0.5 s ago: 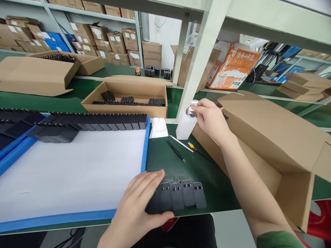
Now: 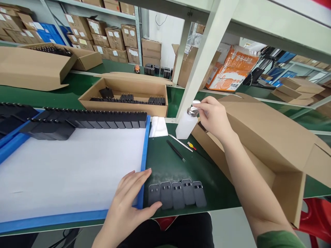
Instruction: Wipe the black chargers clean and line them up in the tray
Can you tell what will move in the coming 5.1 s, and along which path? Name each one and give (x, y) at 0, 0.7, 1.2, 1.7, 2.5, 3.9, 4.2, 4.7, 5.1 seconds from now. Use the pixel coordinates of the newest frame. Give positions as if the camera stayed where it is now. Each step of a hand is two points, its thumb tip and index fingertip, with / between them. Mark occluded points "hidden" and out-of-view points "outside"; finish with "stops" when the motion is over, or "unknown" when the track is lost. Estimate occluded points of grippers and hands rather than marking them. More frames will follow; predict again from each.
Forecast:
small white wiping cloth: (195, 105) (198, 106) (198, 109) (198, 108) (197, 108) (201, 106) (203, 102) (193, 206) (183, 185)
left hand: (155, 197)/(151, 173) (154, 195)/(151, 173) (154, 194)/(151, 173) (155, 194)/(151, 173) (154, 193)/(150, 173) (156, 194)/(152, 173) (155, 193)/(152, 173) (175, 212)/(171, 177) (179, 201)/(175, 183)
right hand: (202, 108)/(192, 109) (201, 108)/(193, 106) (200, 111)/(193, 110) (199, 110)/(196, 109) (196, 109)/(194, 107) (200, 106)/(195, 105) (204, 102)/(199, 101) (206, 212)/(197, 204) (189, 202)/(183, 189)

